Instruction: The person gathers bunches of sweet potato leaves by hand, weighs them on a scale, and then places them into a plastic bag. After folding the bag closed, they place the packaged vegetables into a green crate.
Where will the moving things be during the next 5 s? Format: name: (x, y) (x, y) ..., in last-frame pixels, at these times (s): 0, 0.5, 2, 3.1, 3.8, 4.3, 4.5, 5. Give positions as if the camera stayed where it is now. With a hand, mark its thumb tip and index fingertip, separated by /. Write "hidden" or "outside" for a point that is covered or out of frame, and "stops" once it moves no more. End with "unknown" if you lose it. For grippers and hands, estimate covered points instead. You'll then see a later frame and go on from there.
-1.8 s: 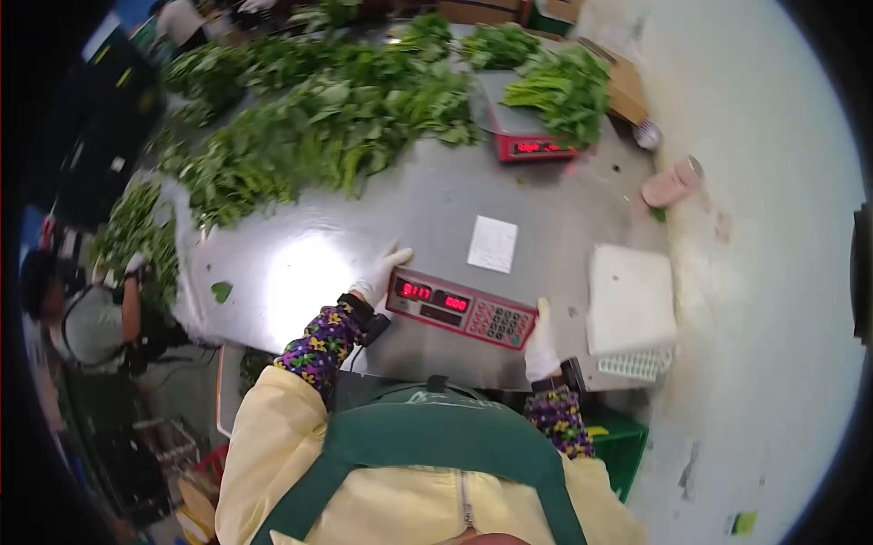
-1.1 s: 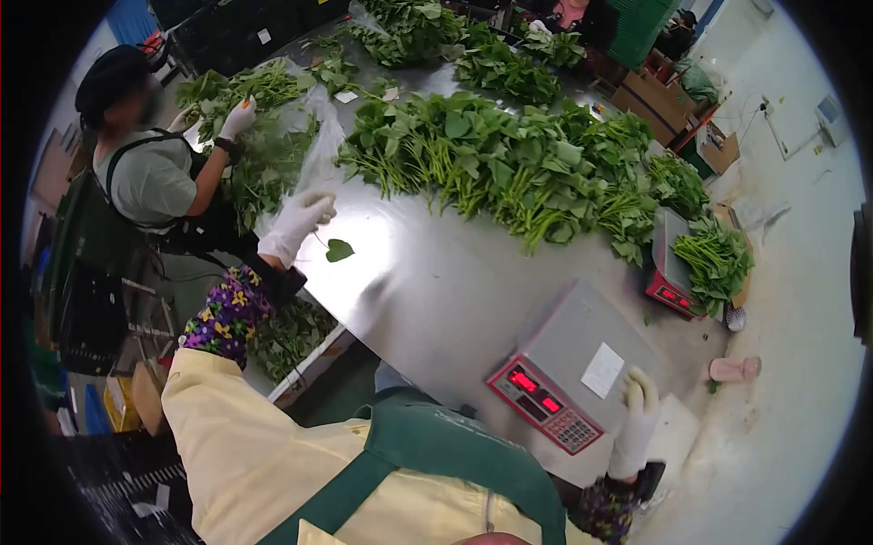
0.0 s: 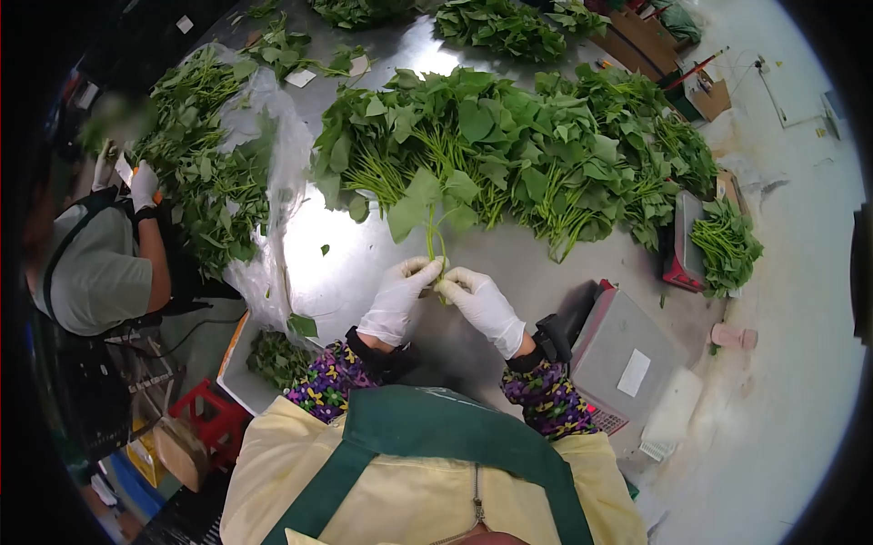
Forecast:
bunch of sweet potato leaves: (434, 218) (159, 278) (352, 154) (343, 187) (378, 202) (503, 285) (518, 319) (490, 322)
left hand: (438, 263)/(445, 267) (222, 262)/(224, 247) (387, 178)/(385, 179) (370, 217)/(375, 215) (403, 238)/(408, 233) (460, 353)/(458, 338) (462, 363)/(459, 343) (416, 256)/(433, 259)
right hand: (441, 285)/(440, 292) (394, 323)/(403, 319) (398, 199)/(395, 201) (392, 215)/(394, 225) (413, 244)/(419, 232) (459, 320)/(432, 289) (473, 341)/(459, 313) (448, 325)/(456, 291)

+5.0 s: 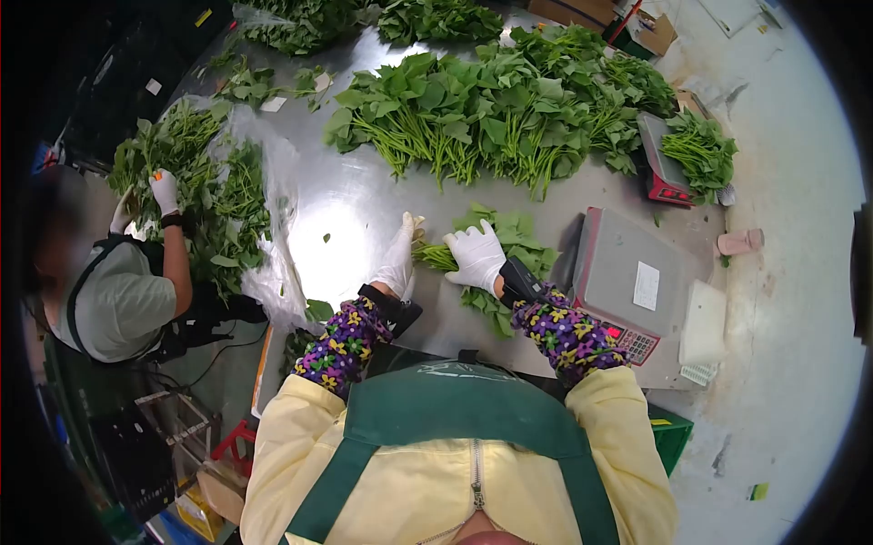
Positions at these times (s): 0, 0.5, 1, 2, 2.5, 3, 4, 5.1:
bunch of sweet potato leaves: (488, 262) (500, 257) (701, 288) (655, 270) stops
bunch of sweet potato leaves: hidden hidden hidden (378, 123) (368, 126) (343, 129) (340, 145) (354, 160)
left hand: (406, 216)/(423, 220) (400, 211)/(409, 207) (574, 261)/(570, 254) (386, 161)/(383, 165) (389, 150)/(382, 152) (375, 151)/(376, 148) (348, 165)/(356, 170) (372, 186)/(379, 184)
right hand: (451, 275)/(450, 241) (465, 258)/(471, 234) (675, 276)/(676, 266) (590, 266)/(583, 249) (412, 147)/(426, 127) (421, 128)/(432, 133) (399, 172)/(397, 171) (382, 202)/(390, 206)

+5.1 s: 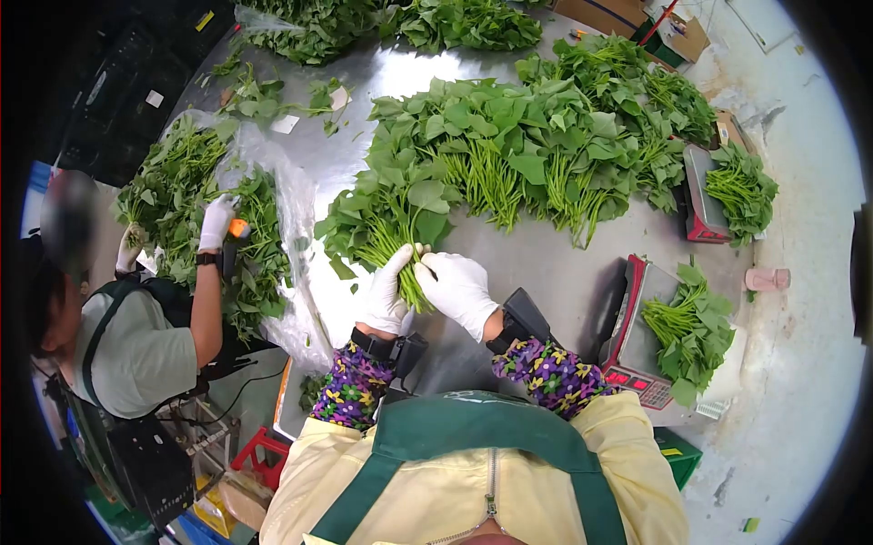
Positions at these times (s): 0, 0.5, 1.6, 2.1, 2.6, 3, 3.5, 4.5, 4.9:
bunch of sweet potato leaves: (387, 229) (372, 237) (352, 238) (310, 239) (374, 250) (401, 272) (620, 403) (674, 335) (685, 335)
left hand: (407, 249)/(415, 244) (409, 251)/(408, 246) (388, 246)/(386, 241) (343, 246)/(344, 242) (389, 269)/(396, 261) (417, 308)/(427, 300) (586, 437)/(590, 417) (650, 341)/(675, 294) (652, 342)/(690, 288)
right hand: (419, 270)/(428, 271) (421, 256)/(428, 260) (419, 250)/(414, 254) (439, 212)/(451, 218) (413, 298)/(418, 296) (441, 375)/(435, 332) (611, 407)/(609, 391) (663, 332)/(687, 303) (714, 383)/(736, 364)

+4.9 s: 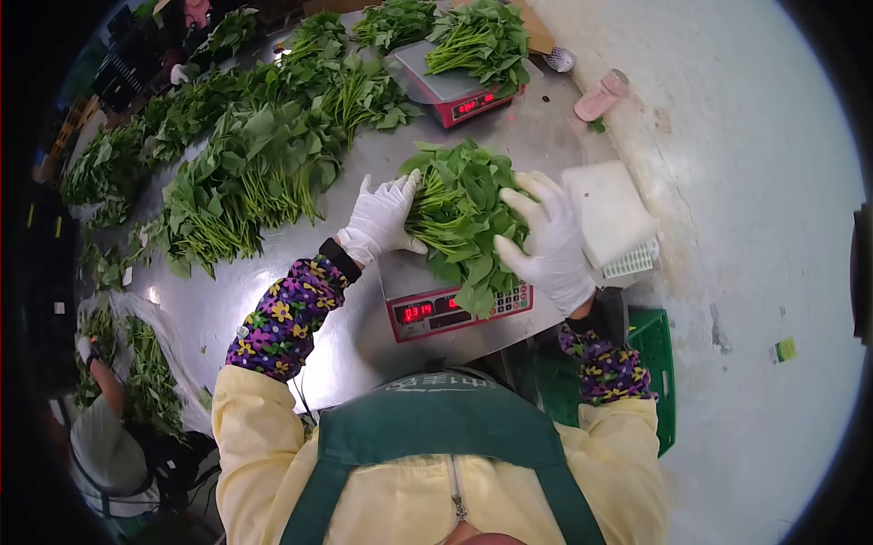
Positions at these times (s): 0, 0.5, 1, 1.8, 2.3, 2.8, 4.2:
stack of clear plastic bags: (610, 211) (610, 211) (610, 211) (598, 213) (603, 214) (605, 212) (504, 140)
left hand: (417, 255)/(413, 170) (405, 258)/(407, 172) (417, 290)/(419, 228) (598, 296)/(595, 287) (574, 296)/(569, 288) (622, 256)/(623, 223) (561, 189)/(550, 183)
right hand: (500, 241)/(507, 193) (580, 294)/(596, 269) (632, 284)/(631, 282) (621, 234)/(620, 238) (628, 226)/(627, 224) (621, 230)/(619, 230) (670, 218)/(655, 216)

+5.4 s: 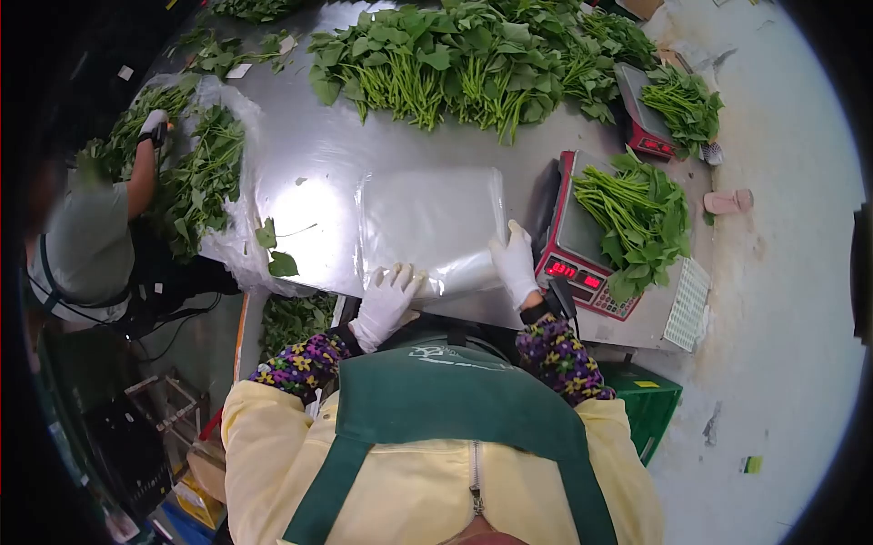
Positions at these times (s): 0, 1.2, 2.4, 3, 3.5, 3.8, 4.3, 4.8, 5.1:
stack of clear plastic bags: (430, 232) (443, 239) (452, 244) (441, 241) (465, 263) (454, 265) (434, 128) (414, 196) (415, 222)
left hand: (415, 311)/(422, 274) (419, 222)/(426, 219) (420, 248)/(429, 240) (427, 241)/(440, 221) (424, 273)/(441, 267) (390, 235)/(418, 224) (380, 64)/(387, 45) (281, 177)/(291, 154) (309, 226)/(313, 211)
right hand: (496, 239)/(513, 222) (487, 255)/(485, 239) (501, 207)/(496, 203) (478, 189)/(484, 187) (524, 243)/(506, 236) (515, 257)/(490, 255) (513, 200)/(513, 190) (446, 251)/(449, 247) (417, 276)/(418, 270)

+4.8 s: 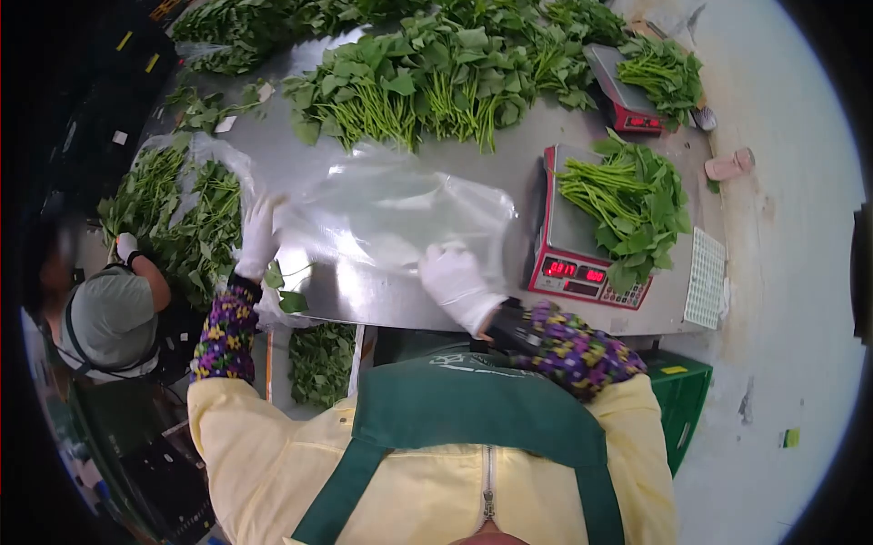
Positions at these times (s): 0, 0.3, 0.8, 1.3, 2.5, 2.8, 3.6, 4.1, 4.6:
stack of clear plastic bags: (398, 221) (410, 244) (414, 244) (414, 246) (403, 248) (403, 242) (392, 232) (437, 241) (437, 241)
left hand: (275, 223)/(280, 200) (307, 263)/(309, 249) (471, 261)/(464, 256) (459, 262)/(458, 258) (366, 299)/(346, 302) (367, 274)/(369, 283) (317, 261)/(318, 263) (547, 247)/(555, 225) (574, 270)/(582, 249)
right hand: (435, 270)/(436, 265) (420, 295)/(419, 289) (475, 308)/(480, 299) (486, 257)/(481, 264) (463, 214)/(474, 183) (445, 199)/(456, 175) (503, 212)/(501, 195) (678, 235)/(687, 208) (640, 247)/(658, 170)

